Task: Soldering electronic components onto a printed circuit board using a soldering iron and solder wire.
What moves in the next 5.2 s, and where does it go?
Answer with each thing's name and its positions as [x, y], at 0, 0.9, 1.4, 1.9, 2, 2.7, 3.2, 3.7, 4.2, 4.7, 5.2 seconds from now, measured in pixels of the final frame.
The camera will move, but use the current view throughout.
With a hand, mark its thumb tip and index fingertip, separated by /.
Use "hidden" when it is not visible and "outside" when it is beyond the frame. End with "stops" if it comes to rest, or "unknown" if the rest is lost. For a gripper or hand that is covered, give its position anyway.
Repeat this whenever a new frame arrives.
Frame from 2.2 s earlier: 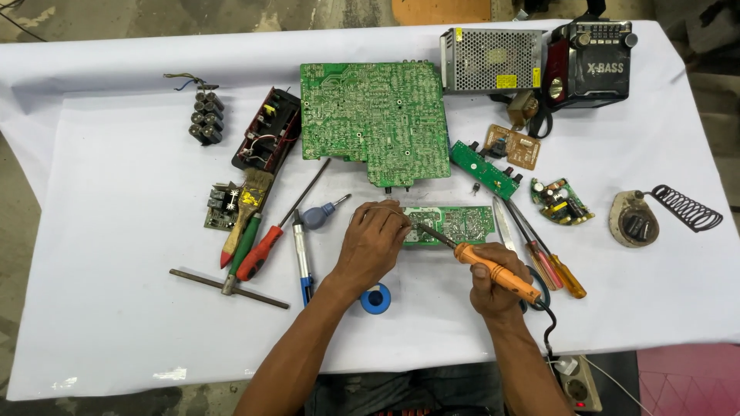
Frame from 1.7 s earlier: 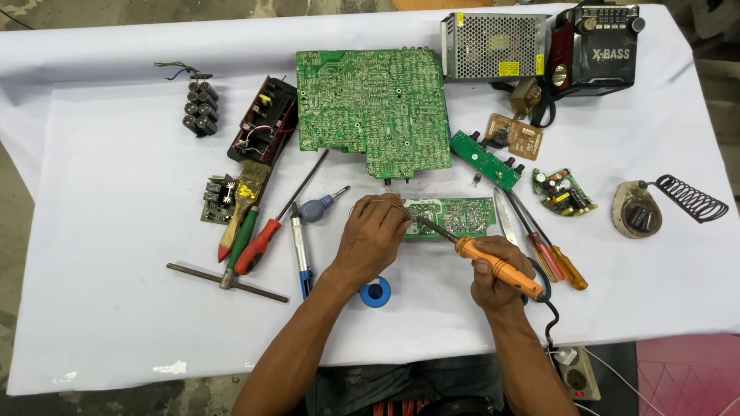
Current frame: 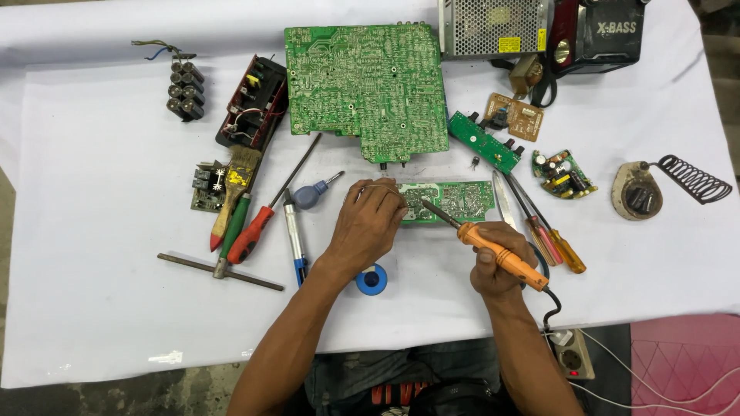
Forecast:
orange-handled soldering iron: [482, 243] [481, 243] [432, 226] [439, 224] [447, 221] [478, 236] [477, 236] [485, 238] [488, 241] [475, 240] [472, 243]
left hand: [407, 207]/[401, 206] [408, 205]/[401, 203] [409, 218]/[409, 216] [419, 221]/[422, 214] [414, 214]/[416, 209] [404, 206]/[403, 204] [403, 208]/[406, 205] [407, 209]/[408, 207] [401, 208]/[403, 203] stops
right hand: [486, 245]/[480, 231] [481, 248]/[479, 232] [420, 229]/[417, 221] [422, 222]/[426, 217] [430, 219]/[438, 211] [469, 241]/[472, 223] [471, 242]/[470, 220] [484, 241]/[476, 222] [485, 242]/[478, 225] [473, 244]/[467, 226] [468, 248]/[463, 228]

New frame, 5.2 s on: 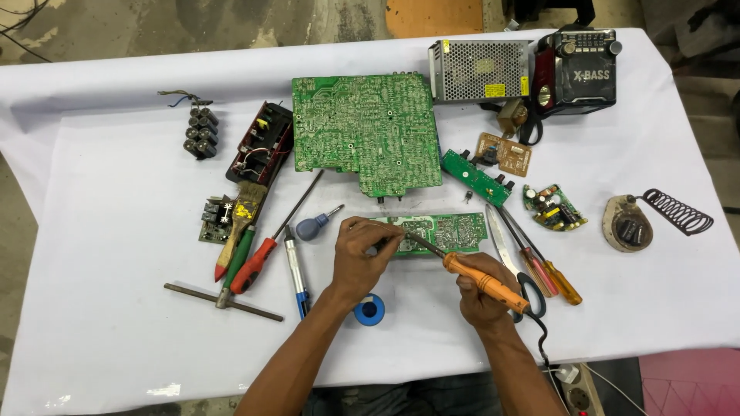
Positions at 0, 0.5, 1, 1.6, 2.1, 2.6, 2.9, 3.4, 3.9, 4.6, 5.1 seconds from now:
orange-handled soldering iron: [467, 270] [468, 269] [466, 271] [465, 270] [465, 270] [467, 270] [471, 269] [470, 271] [468, 271] [472, 271] [453, 249]
thin piece of solder wire: [372, 224] [374, 224] [374, 226] [374, 227] [373, 227] [375, 230] [374, 229] [375, 226] [371, 224] [375, 227] [382, 236]
left hand: [401, 236]/[401, 233] [402, 236]/[401, 235] [403, 239]/[404, 236] [403, 240]/[404, 237] [403, 240]/[404, 238] [404, 240]/[405, 239] [404, 240]/[405, 236] [405, 238]/[406, 236] [402, 237]/[403, 233] [405, 239]/[407, 235] [415, 250]/[415, 244]
right hand: [463, 275]/[458, 256] [464, 275]/[458, 256] [465, 280]/[463, 257] [464, 280]/[463, 257] [463, 279]/[463, 258] [465, 277]/[464, 257] [469, 274]/[468, 256] [470, 278]/[467, 257] [468, 281]/[466, 258] [475, 283]/[471, 258] [428, 263]/[440, 247]

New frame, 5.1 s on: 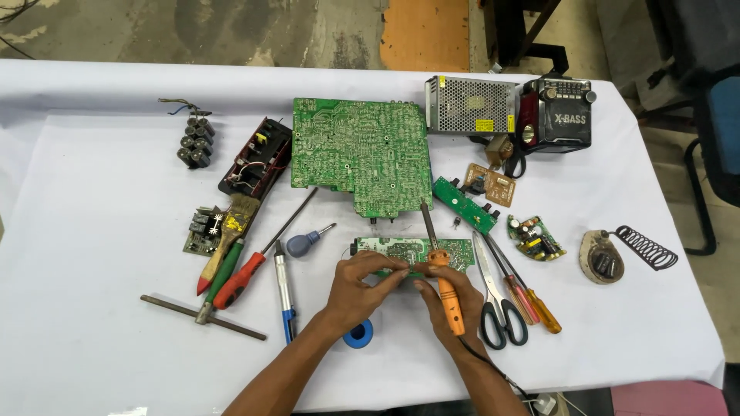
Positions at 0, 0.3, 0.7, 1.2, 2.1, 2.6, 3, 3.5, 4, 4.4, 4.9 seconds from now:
orange-handled soldering iron: [443, 273] [439, 278] [430, 280] [437, 275] [465, 284] [459, 295] stops
left hand: [406, 272]/[407, 266] [406, 276]/[407, 272] [403, 278]/[404, 276] [406, 276]/[407, 273] [393, 261]/[394, 259] stops
right hand: [418, 286]/[431, 270] [412, 287]/[428, 277] [414, 286]/[417, 281] [413, 283]/[422, 274] [465, 304]/[466, 276] [463, 301]/[459, 283] [461, 301]/[459, 284] [463, 304]/[460, 286] [463, 298]/[456, 283] stops

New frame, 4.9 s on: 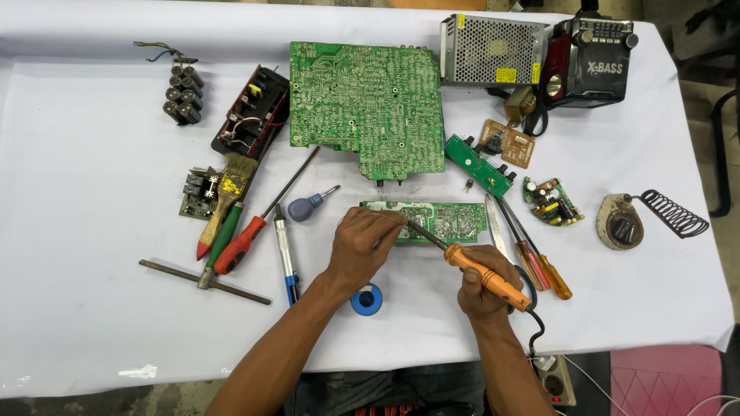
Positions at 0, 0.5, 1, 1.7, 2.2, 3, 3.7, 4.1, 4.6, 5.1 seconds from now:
orange-handled soldering iron: [468, 263] [472, 261] [470, 263] [472, 262] [467, 259] [473, 257] [483, 258] [480, 260] stops
right hand: [472, 265]/[464, 251] [476, 262]/[469, 248] [474, 265]/[468, 251] [477, 267]/[472, 251] [468, 261]/[463, 247] [474, 261]/[471, 246] [490, 258]/[483, 245] [486, 259]/[477, 247] [485, 260]/[477, 248] [479, 258]/[473, 247]

